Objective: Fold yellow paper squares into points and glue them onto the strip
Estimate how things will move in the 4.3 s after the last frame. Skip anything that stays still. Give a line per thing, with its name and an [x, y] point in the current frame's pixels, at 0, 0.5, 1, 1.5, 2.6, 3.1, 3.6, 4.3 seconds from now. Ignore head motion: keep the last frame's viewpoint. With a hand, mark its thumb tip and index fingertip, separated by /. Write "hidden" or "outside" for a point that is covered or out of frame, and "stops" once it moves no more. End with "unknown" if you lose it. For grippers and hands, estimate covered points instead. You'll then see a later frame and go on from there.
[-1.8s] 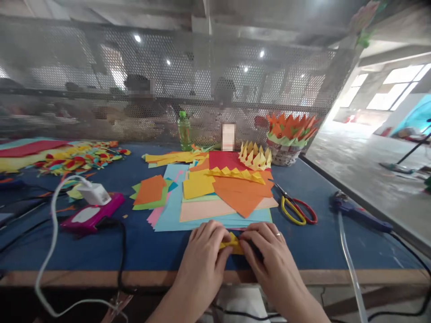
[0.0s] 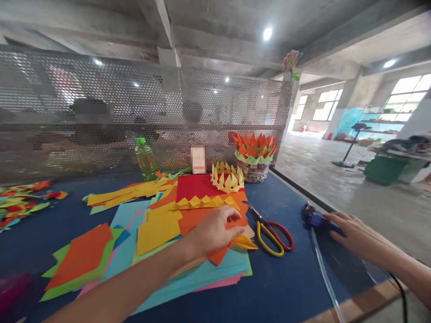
blue hot glue gun: [322, 221] [318, 219] [324, 203] [290, 201] [277, 216] [278, 221] stops
yellow paper strip with points: [202, 204] [194, 201] [192, 202] [187, 204] [197, 202] [196, 196] stops
left hand: [242, 226]/[238, 220] [230, 202]/[227, 198] [226, 208]/[223, 203] [226, 213]/[225, 209] [236, 218]/[227, 217] [236, 212]/[229, 214] stops
right hand: [330, 227]/[321, 218] [328, 228]/[316, 219] [323, 210]/[319, 209] [291, 213]/[285, 214] [270, 228]/[266, 232] [269, 231]/[264, 233] stops

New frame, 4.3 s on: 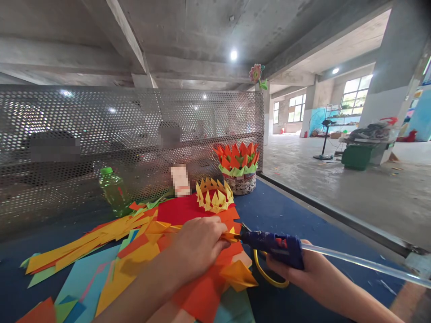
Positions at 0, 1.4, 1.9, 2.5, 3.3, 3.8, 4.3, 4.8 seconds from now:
blue hot glue gun: [277, 246] [282, 245] [282, 245] [279, 248] [279, 247] [279, 247] [308, 232] [311, 219]
yellow paper strip with points: [175, 230] [171, 228] [171, 228] [174, 232] [173, 233] [170, 232] [164, 231] [165, 236]
left hand: [226, 239]/[219, 247] [220, 236]/[215, 243] [219, 237]/[214, 243] [226, 242]/[219, 248] [226, 242]/[220, 248] [222, 238]/[217, 245] [218, 238]/[212, 240] [219, 245]/[207, 245]
right hand: [269, 262]/[268, 262] [272, 259]/[275, 263] [272, 259]/[272, 259] [270, 264]/[270, 262] [274, 264]/[272, 260] [273, 261]/[271, 258] [300, 238]/[304, 233] [309, 224]/[309, 217]

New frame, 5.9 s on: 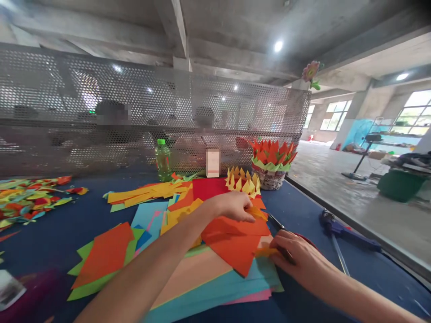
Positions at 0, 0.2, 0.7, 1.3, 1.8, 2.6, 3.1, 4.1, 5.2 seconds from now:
folded yellow paper point: [267, 251] [281, 241] [292, 216] [283, 217] [283, 213] [281, 216] [280, 217] [279, 222] [279, 228]
yellow paper strip with points: [202, 205] [202, 205] [214, 211] [214, 210] [217, 214] [216, 215] [217, 215] [216, 214] [209, 211]
left hand: [254, 223]/[248, 219] [254, 222]/[250, 219] [264, 228]/[259, 229] [266, 230]/[261, 229] [268, 226]/[260, 228] [268, 225]/[260, 228] [268, 225]/[260, 228] [268, 225]/[263, 227] [269, 234]/[263, 233]
right hand: [270, 253]/[272, 257] [284, 244]/[288, 251] [297, 220]/[296, 227] [287, 221]/[289, 226] [286, 218]/[287, 221] [285, 217]/[287, 224] [284, 219]/[284, 226] [281, 225]/[287, 236] [272, 230]/[271, 235]

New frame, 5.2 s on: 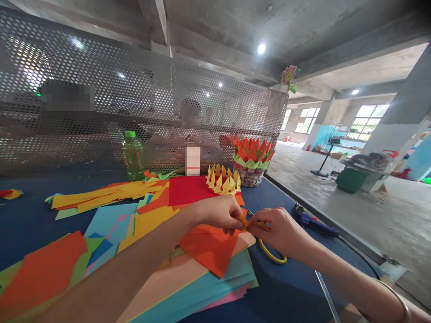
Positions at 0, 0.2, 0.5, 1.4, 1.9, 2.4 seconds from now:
folded yellow paper point: [257, 225] [255, 225] [254, 230] [248, 238] [248, 232] [259, 236]
yellow paper strip with points: [185, 213] [183, 210] [185, 209] [193, 219] [210, 222] [211, 221]
left hand: [247, 232]/[241, 231] [247, 233]/[239, 230] [245, 234]/[238, 230] [247, 240]/[244, 233] [232, 214]/[230, 207] [189, 213]/[189, 208]

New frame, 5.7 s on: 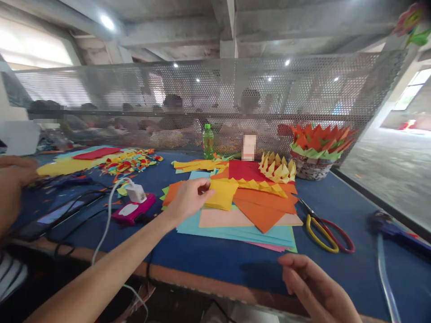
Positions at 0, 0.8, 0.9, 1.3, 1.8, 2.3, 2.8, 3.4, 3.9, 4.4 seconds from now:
yellow paper square: [221, 194] [244, 251] stops
left hand: [218, 194]/[215, 190] [297, 285]/[299, 279] [295, 282]/[298, 283] [279, 270]/[283, 282] [271, 271]/[276, 283] [264, 270]/[266, 284] [266, 266]/[266, 279] [264, 271]/[269, 278] [244, 246]/[246, 263] [198, 263]/[200, 266]
right hand: [287, 273]/[278, 265] [306, 276]/[266, 243] [306, 279]/[265, 244] [291, 273]/[261, 242] [283, 272]/[263, 242] [279, 272]/[259, 243] [290, 274]/[264, 239] [279, 269]/[262, 239] [288, 272]/[261, 240] [284, 269]/[280, 257]

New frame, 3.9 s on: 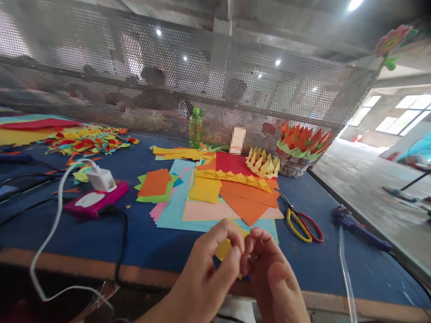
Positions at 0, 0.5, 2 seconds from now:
left hand: [238, 244]/[239, 261] [183, 262]/[185, 265] [213, 300]/[213, 242]
right hand: [284, 269]/[252, 236] [271, 262]/[267, 251] [253, 279]/[239, 261]

